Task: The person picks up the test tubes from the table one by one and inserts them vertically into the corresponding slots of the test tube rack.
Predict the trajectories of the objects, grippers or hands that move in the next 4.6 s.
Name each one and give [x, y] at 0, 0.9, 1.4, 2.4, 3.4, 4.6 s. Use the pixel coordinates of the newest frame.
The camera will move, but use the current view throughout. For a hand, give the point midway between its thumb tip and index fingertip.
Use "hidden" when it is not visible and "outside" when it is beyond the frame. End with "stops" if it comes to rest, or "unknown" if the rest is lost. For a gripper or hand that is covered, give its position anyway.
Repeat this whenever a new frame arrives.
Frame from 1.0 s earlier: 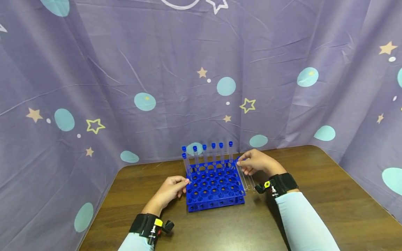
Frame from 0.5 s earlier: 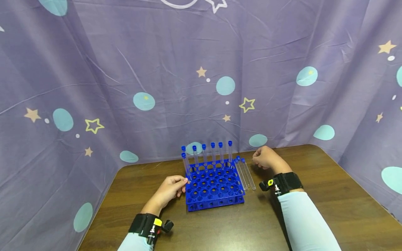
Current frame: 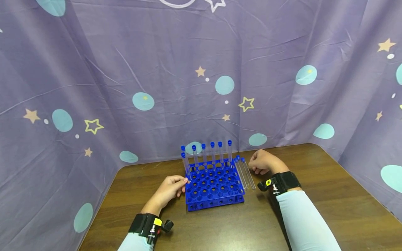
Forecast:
clear test tube with blue cap: [249, 174] [254, 172] [254, 172] [250, 152] [215, 147] [197, 166]
right hand: [245, 167] [246, 168] [246, 167] [243, 145] [210, 142] [191, 164]

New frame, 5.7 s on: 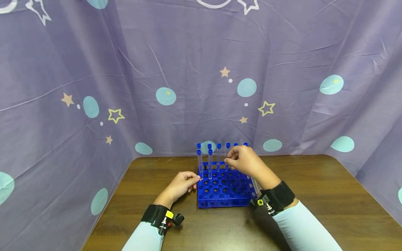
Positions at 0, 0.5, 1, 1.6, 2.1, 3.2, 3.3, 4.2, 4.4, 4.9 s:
right hand: [222, 161] [248, 151] [253, 159] [251, 167] [251, 168] stops

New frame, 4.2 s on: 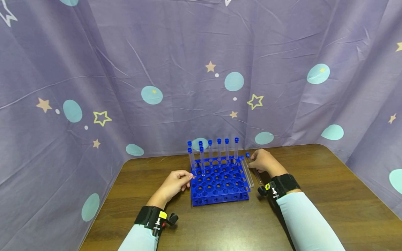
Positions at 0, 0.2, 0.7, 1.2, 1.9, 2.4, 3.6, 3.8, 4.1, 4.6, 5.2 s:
clear test tube with blue cap: [254, 169] [254, 169] [255, 169] [255, 162] [253, 153] [254, 141] [225, 145] [218, 150] [214, 154] [212, 160] [212, 160]
right hand: [246, 164] [246, 164] [247, 162] [248, 156] [247, 146] [249, 134] [220, 139] [214, 144] [209, 149] [205, 157] [207, 159]

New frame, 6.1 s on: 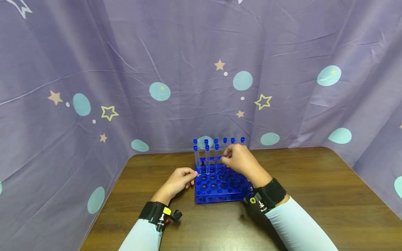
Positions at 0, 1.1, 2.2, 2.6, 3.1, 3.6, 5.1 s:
clear test tube with blue cap: [253, 172] [253, 172] [253, 172] [253, 172] [257, 171] [258, 170] [257, 153]
right hand: [219, 159] [249, 151] [247, 164] [247, 164] [248, 164] [249, 164] [249, 145]

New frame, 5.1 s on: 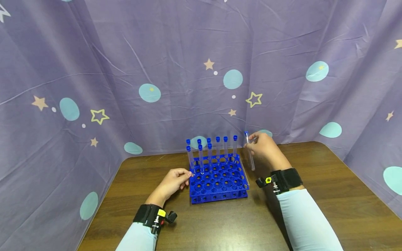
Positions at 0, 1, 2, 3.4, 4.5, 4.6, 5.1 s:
clear test tube with blue cap: [250, 151] [233, 138] [220, 154] stops
right hand: [242, 143] [228, 131] [215, 150] [216, 158] [241, 142] [240, 146] [239, 154]

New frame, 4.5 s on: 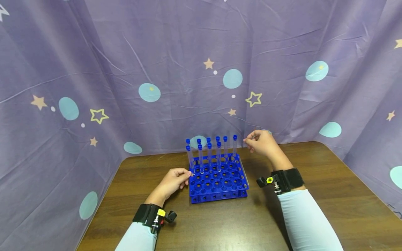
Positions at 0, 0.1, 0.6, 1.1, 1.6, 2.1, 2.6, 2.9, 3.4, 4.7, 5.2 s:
clear test tube with blue cap: [243, 174] [243, 174] [243, 174] [243, 174] [244, 173] [244, 173] [245, 173] [246, 171] [246, 171] [248, 138] [237, 140]
right hand: [241, 141] [240, 145] [239, 154] [236, 159] [235, 160] [235, 161] [235, 162] [235, 162] [235, 161] [245, 126] [235, 129]

